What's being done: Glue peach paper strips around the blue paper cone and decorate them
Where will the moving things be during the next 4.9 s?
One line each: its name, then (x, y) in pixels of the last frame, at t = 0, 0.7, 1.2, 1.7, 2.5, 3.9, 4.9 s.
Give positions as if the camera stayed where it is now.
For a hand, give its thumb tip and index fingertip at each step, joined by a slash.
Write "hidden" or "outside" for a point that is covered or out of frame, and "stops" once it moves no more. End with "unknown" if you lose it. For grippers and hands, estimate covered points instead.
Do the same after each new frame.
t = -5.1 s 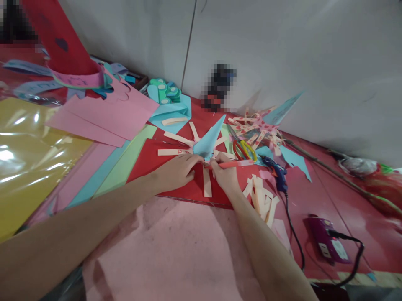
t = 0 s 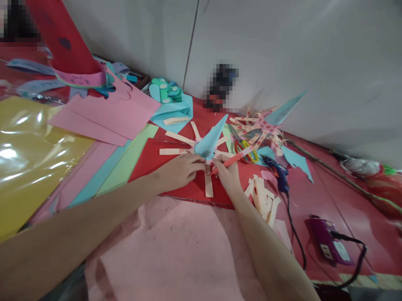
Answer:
left hand: (192, 169)/(206, 173) (191, 167)/(202, 165) (201, 173)/(203, 164) (202, 178)/(205, 165) (202, 183)/(204, 162) stops

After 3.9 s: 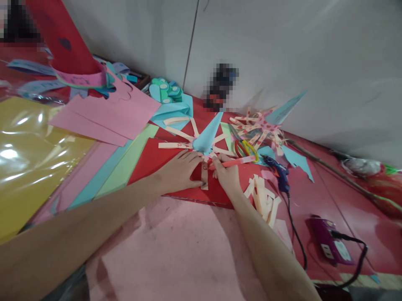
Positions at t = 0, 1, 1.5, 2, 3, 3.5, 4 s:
right hand: (214, 157)/(219, 167) (211, 156)/(215, 168) (213, 157)/(218, 167) (216, 152)/(215, 168) (207, 161)/(214, 174) (208, 161)/(216, 174) (205, 164)/(215, 174)

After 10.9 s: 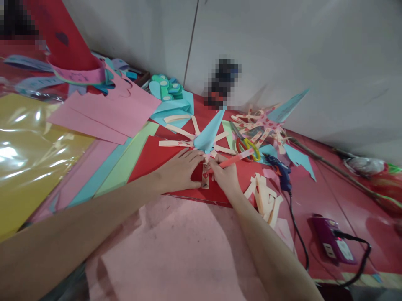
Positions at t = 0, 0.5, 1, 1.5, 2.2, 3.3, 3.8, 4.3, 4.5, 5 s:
red marker pen: (231, 160) (229, 161) (229, 160) (231, 160) (230, 160) (234, 159) (237, 160) (243, 158) (236, 159) (232, 162)
left hand: (203, 183)/(205, 161) (203, 184)/(206, 161) (204, 184)/(205, 161) (205, 183)/(205, 162) (203, 184)/(205, 161) (204, 185)/(205, 161) (205, 184)/(206, 162) (205, 176)/(207, 160) (203, 168)/(205, 159) (201, 166)/(203, 159)
right hand: (210, 160)/(218, 170) (209, 162)/(218, 171) (210, 163)/(219, 171) (212, 160)/(220, 169) (210, 160)/(219, 170) (213, 160)/(218, 169) (217, 155)/(223, 166) (232, 147)/(228, 149) (229, 149)/(226, 149) (226, 154)/(226, 153)

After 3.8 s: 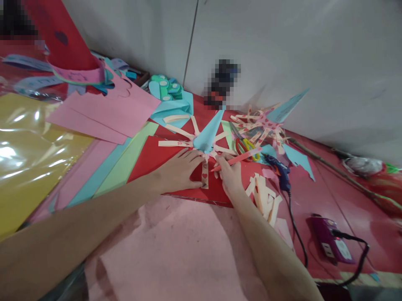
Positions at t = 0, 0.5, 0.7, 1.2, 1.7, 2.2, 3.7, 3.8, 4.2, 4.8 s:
red marker pen: (236, 160) (242, 159) (236, 159) (231, 162) (230, 161) (233, 163) (235, 168) (237, 166) (234, 165) (223, 165)
left hand: (205, 185)/(206, 162) (204, 176)/(207, 161) (202, 168)/(204, 160) (200, 167)/(203, 159) (201, 167)/(203, 159) (201, 164)/(201, 153) (213, 206)/(219, 179) (212, 201)/(216, 175) (213, 195)/(208, 170) (210, 185)/(207, 187)
right hand: (217, 155)/(222, 166) (231, 147)/(228, 149) (229, 149)/(225, 150) (225, 154)/(226, 153) (227, 152)/(226, 153) (233, 154)/(228, 156) (228, 159)/(229, 160) (227, 158)/(228, 159) (227, 157)/(226, 158) (217, 153)/(216, 153)

